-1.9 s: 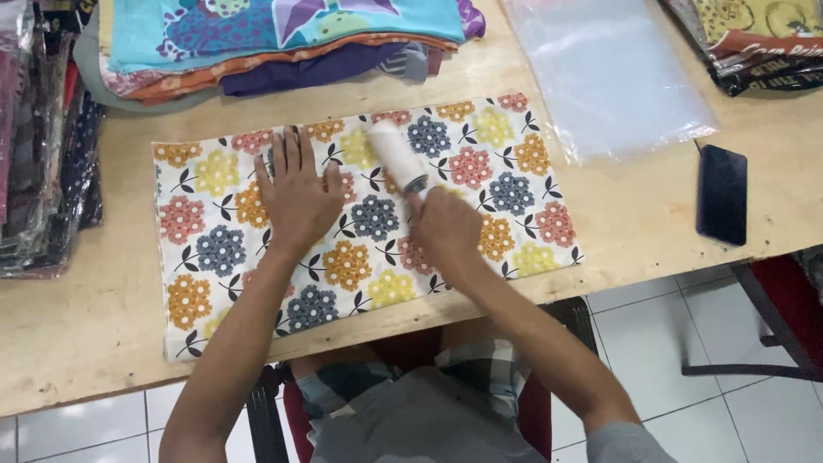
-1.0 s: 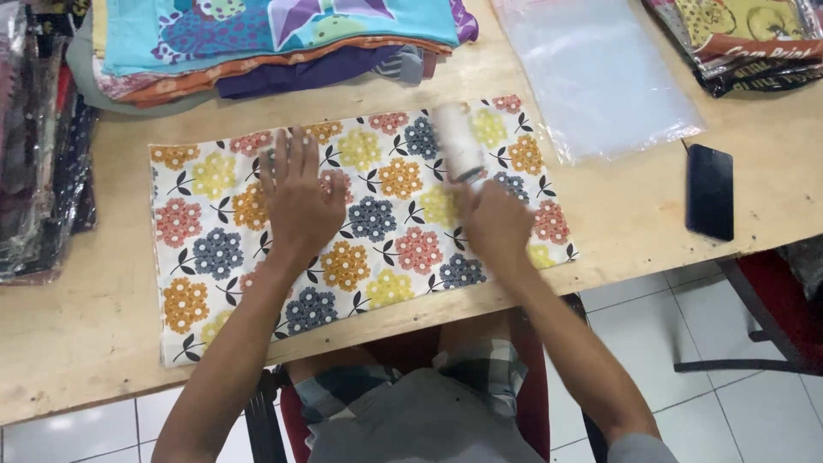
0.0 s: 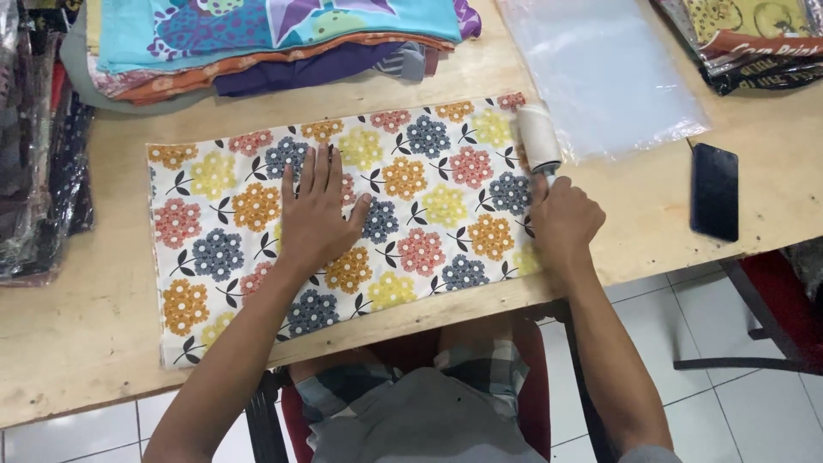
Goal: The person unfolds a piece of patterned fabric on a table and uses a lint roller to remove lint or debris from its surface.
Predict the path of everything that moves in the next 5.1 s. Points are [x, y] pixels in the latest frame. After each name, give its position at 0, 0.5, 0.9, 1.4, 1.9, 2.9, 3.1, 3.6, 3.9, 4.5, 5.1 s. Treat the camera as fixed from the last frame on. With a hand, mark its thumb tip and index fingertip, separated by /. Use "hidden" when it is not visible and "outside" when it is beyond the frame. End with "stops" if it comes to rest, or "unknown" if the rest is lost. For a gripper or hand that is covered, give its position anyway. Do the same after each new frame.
white lint roller: [544, 154] [428, 217] [458, 196] [553, 166] [438, 232] [444, 258] [457, 253] [560, 220] [569, 219] [479, 253] [566, 229]
left hand: [370, 194]/[340, 153] [375, 196]/[351, 154] [387, 204]/[356, 159] [386, 205]/[355, 159] [412, 244]/[392, 182] [421, 272]/[407, 191] [424, 290]/[406, 196] [423, 294]/[407, 203] [425, 293]/[409, 202] [425, 302]/[410, 199] [424, 304]/[409, 200]
right hand: [542, 178]/[556, 201] [430, 243]/[451, 259] [458, 223]/[477, 247] [547, 193]/[562, 217] [439, 257]/[462, 277] [449, 285]/[469, 305] [459, 278]/[480, 302] [560, 241]/[571, 271] [562, 241]/[571, 269] [480, 276]/[492, 307] [559, 255]/[567, 282]

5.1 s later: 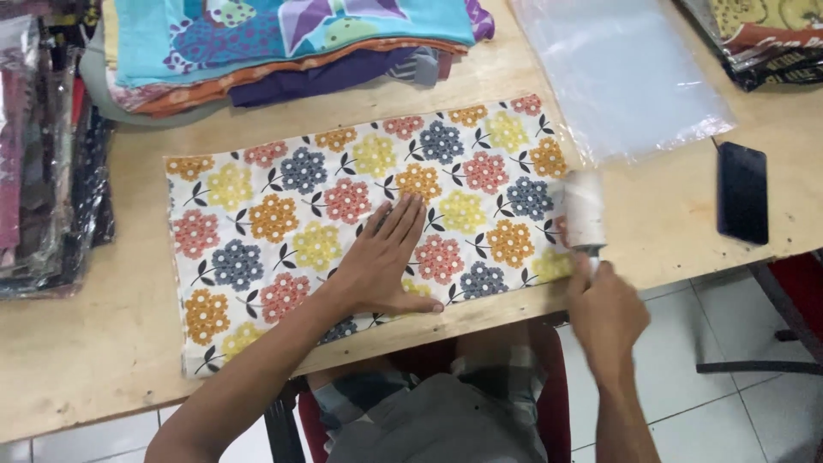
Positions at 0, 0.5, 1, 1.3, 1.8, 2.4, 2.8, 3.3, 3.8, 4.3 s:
white lint roller: [586, 233] [515, 261] [573, 242] [462, 291] [603, 248] [480, 307] [585, 270] [486, 315] [569, 284] [486, 308]
right hand: [580, 260]/[588, 287] [515, 284]/[530, 315] [566, 269]/[576, 291] [469, 314]/[486, 339] [595, 272]/[609, 299] [486, 335]/[503, 353] [583, 297]/[592, 328] [500, 341]/[515, 361] [569, 309]/[577, 335] [499, 334]/[510, 352]

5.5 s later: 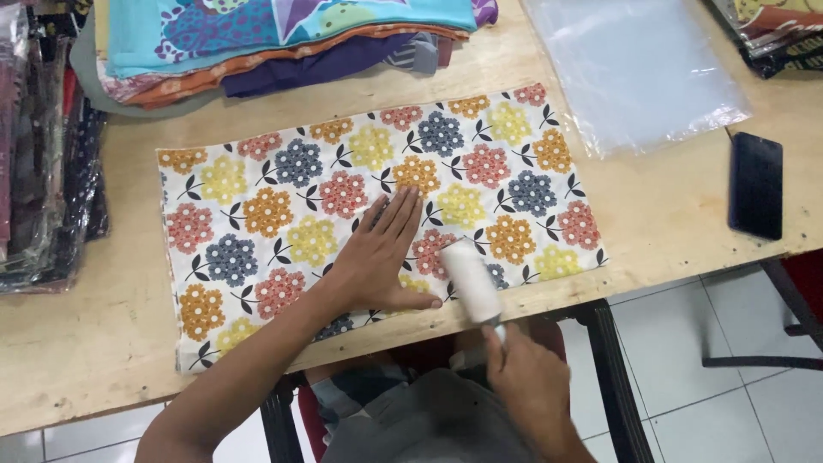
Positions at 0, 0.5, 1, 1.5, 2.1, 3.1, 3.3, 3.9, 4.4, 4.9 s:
white lint roller: [481, 305] [600, 265] [524, 277] [570, 244] [474, 210] [344, 196] [409, 160] [474, 132] [322, 171] [496, 115]
left hand: [441, 306]/[422, 200] [440, 306]/[421, 201] [441, 307]/[422, 201] [438, 307]/[421, 200] [428, 265]/[392, 181] [288, 174]/[254, 143] [289, 175]/[253, 143] [265, 168]/[236, 138] [238, 173]/[202, 145] [237, 171]/[202, 145]
right hand: [490, 332]/[506, 347] [591, 292]/[591, 324] [531, 305]/[541, 331] [567, 274]/[573, 298] [473, 240]/[492, 268] [347, 223]/[372, 242] [408, 187]/[428, 212] [463, 175]/[474, 191] [321, 202]/[347, 224] [484, 140]/[500, 168]

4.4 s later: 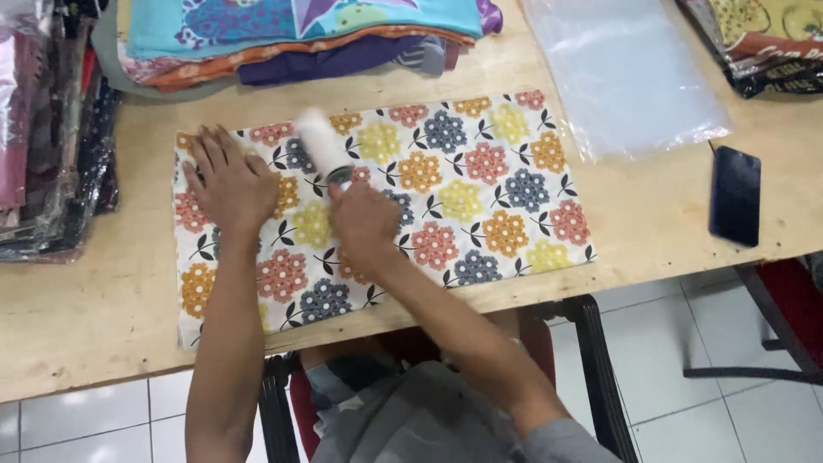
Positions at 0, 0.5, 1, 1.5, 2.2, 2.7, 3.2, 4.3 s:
white lint roller: [333, 163] [500, 121] [445, 149] [440, 161] [461, 174] [454, 196] [560, 171] [479, 246]
left hand: [252, 161]/[219, 133] [252, 159]/[219, 133] [257, 145]/[221, 111] [340, 177]/[319, 141] [351, 179]/[336, 139] [381, 200]/[366, 158] [380, 199]/[366, 158] [434, 290]/[420, 192]
right hand: [331, 193]/[354, 216] [488, 143]/[500, 172] [441, 190]/[451, 204] [434, 190]/[451, 214] [459, 203]/[472, 225] [454, 224]/[471, 249] [551, 199]/[563, 225] [485, 272]/[498, 301]

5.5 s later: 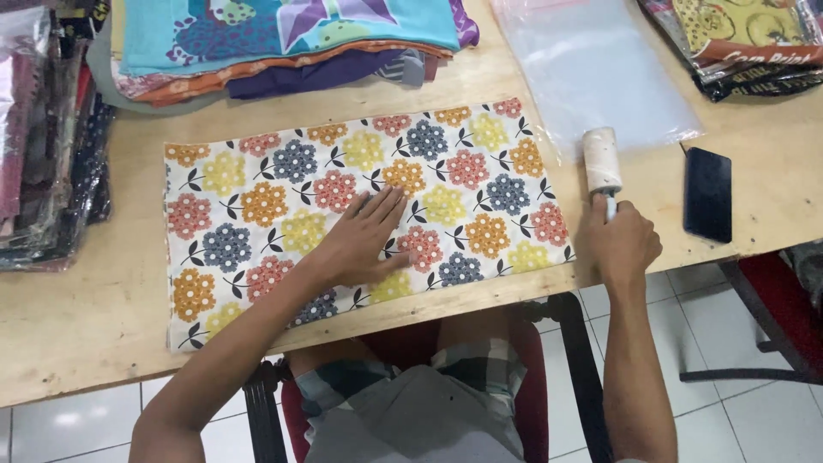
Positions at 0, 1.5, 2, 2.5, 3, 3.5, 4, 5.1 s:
white floral patterned fabric: [368, 220] [425, 197] [421, 159] [417, 120] [404, 192] [368, 217] [361, 233] [350, 104]
left hand: [417, 261]/[409, 202] [528, 69]/[535, 40] unknown
right hand: [599, 199]/[610, 220] [643, 139]/[631, 152] unknown

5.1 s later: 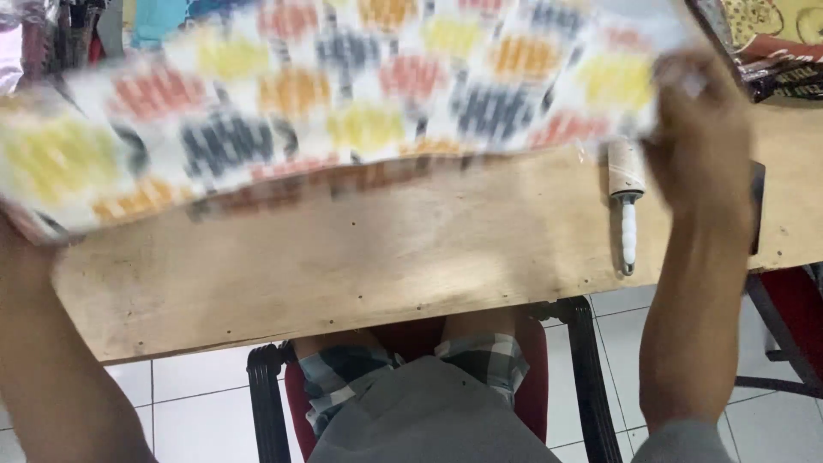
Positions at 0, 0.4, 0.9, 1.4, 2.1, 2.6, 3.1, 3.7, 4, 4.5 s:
white floral patterned fabric: [347, 90] [362, 203] [373, 220] stops
white lint roller: [626, 190] [626, 190] [626, 190] [626, 190] [626, 190] [626, 190] [626, 190] [626, 190] [632, 192] [545, 221]
right hand: [652, 83]/[650, 70] [555, 231]/[545, 227] [573, 251]/[567, 247] [429, 166]/[448, 130] [445, 172]/[462, 137] [500, 193]/[519, 160] [391, 251]/[398, 206] [548, 218]/[581, 186] [617, 205]/[645, 205] [533, 256]/[539, 253]

